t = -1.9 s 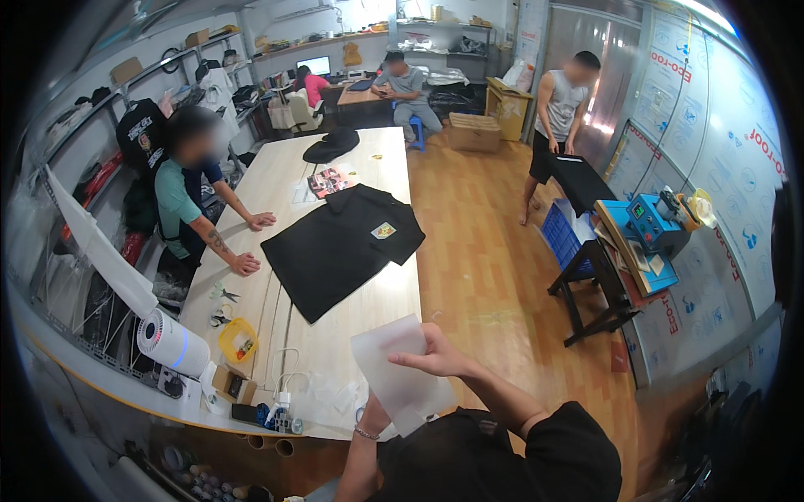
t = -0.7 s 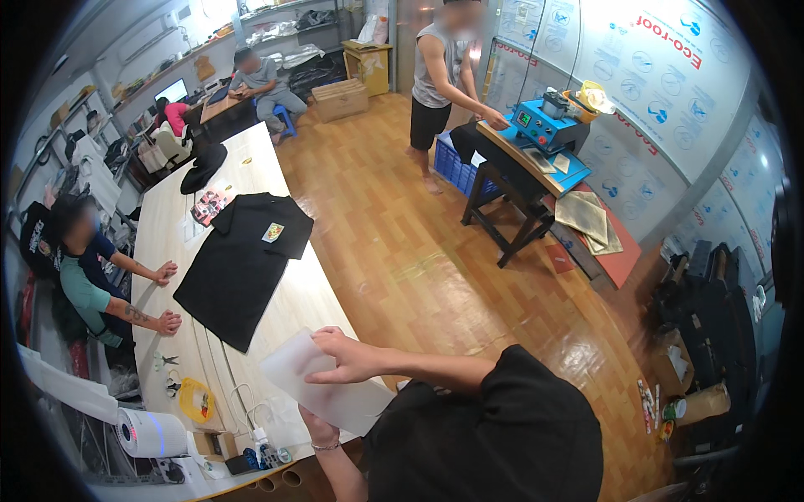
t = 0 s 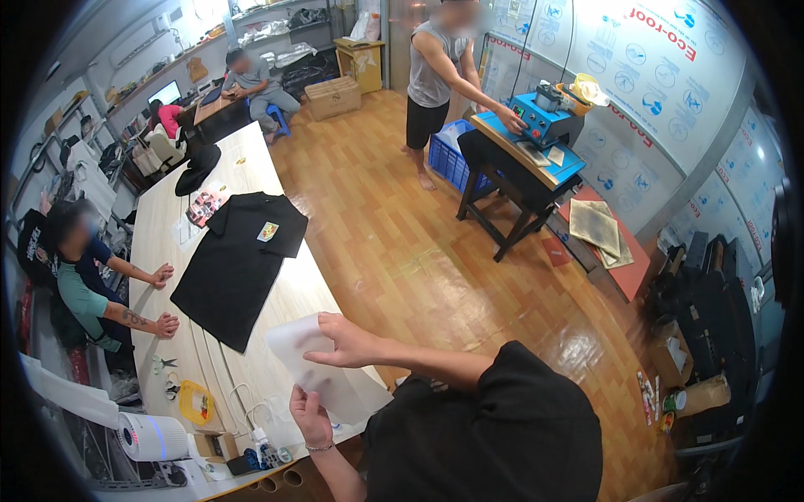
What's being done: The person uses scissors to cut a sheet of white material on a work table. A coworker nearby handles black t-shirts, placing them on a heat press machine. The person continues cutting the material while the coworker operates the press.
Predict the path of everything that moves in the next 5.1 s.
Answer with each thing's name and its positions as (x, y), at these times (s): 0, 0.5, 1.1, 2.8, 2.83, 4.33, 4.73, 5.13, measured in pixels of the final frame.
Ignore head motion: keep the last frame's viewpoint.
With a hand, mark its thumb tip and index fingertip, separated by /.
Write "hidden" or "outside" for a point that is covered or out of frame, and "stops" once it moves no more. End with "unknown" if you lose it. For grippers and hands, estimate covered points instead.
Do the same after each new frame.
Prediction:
translucent white sheet: (324, 370) (319, 390) (302, 388) (314, 364) (314, 366) (309, 370) stops
left hand: (310, 390)/(309, 374) (294, 396)/(292, 389) (280, 395)/(277, 390) (307, 393)/(303, 386) (309, 393)/(304, 385) (290, 390)/(288, 387) (286, 390)/(285, 387) (292, 388)/(291, 383)
right hand: (310, 357)/(301, 344) (313, 373)/(329, 371) (320, 392)/(317, 384) (316, 372)/(316, 362) (317, 371)/(316, 363) (322, 378)/(317, 366) stops

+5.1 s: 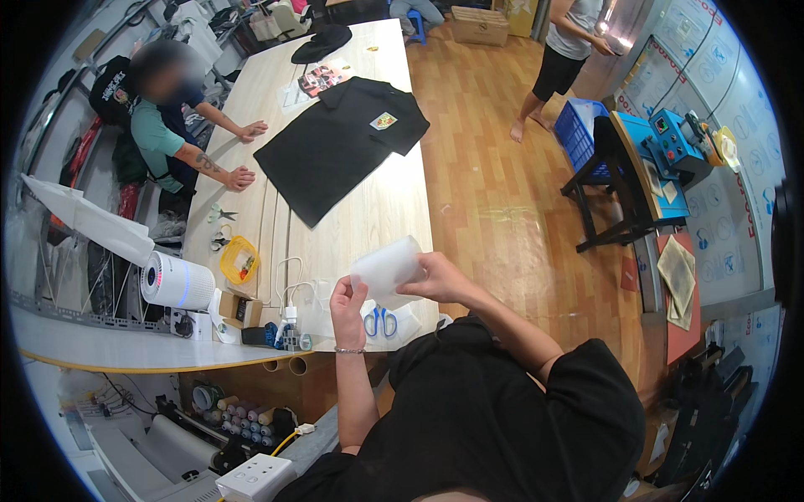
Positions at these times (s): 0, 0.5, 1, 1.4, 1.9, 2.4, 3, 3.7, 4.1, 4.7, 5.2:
left hand: (361, 282)/(361, 276) (364, 282)/(360, 276) (356, 279)/(355, 273) (355, 280)/(358, 273) (367, 283)/(365, 272) (371, 285)/(367, 275) (389, 285)/(352, 256) (368, 281)/(367, 276) (390, 292)/(387, 278) (384, 283)/(373, 272) (406, 287)/(402, 284)
right hand: (403, 289)/(401, 274) (392, 284)/(401, 281) (392, 292)/(397, 287) (388, 303)/(393, 292) (391, 286)/(393, 279) (390, 288)/(391, 278) (402, 278)/(405, 270) (390, 283)/(410, 224) (386, 290)/(385, 265) (396, 260)/(389, 254) (387, 275)/(385, 257)

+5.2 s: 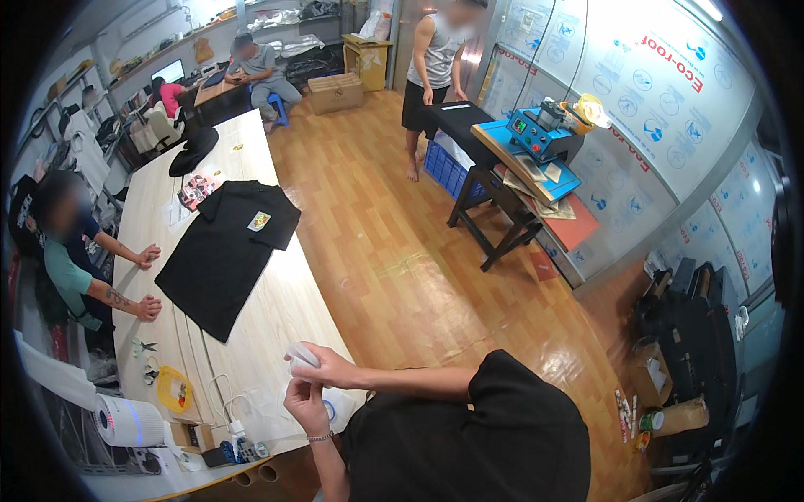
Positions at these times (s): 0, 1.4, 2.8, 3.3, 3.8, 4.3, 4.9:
translucent white sheet: (303, 359) (279, 377) (282, 376) (303, 371) (306, 367) (315, 359) (313, 363)
left hand: (316, 376)/(312, 374) (282, 383)/(276, 377) (290, 383)/(278, 376) (321, 383)/(311, 374) (322, 381)/(287, 366) (317, 383)/(300, 370) (317, 384)/(304, 371)
right hand: (293, 371)/(287, 356) (295, 368)/(291, 346) (300, 373)/(294, 343) (299, 391)/(294, 377) (302, 380)/(295, 367) (304, 364)/(300, 355) (304, 376)/(300, 359)

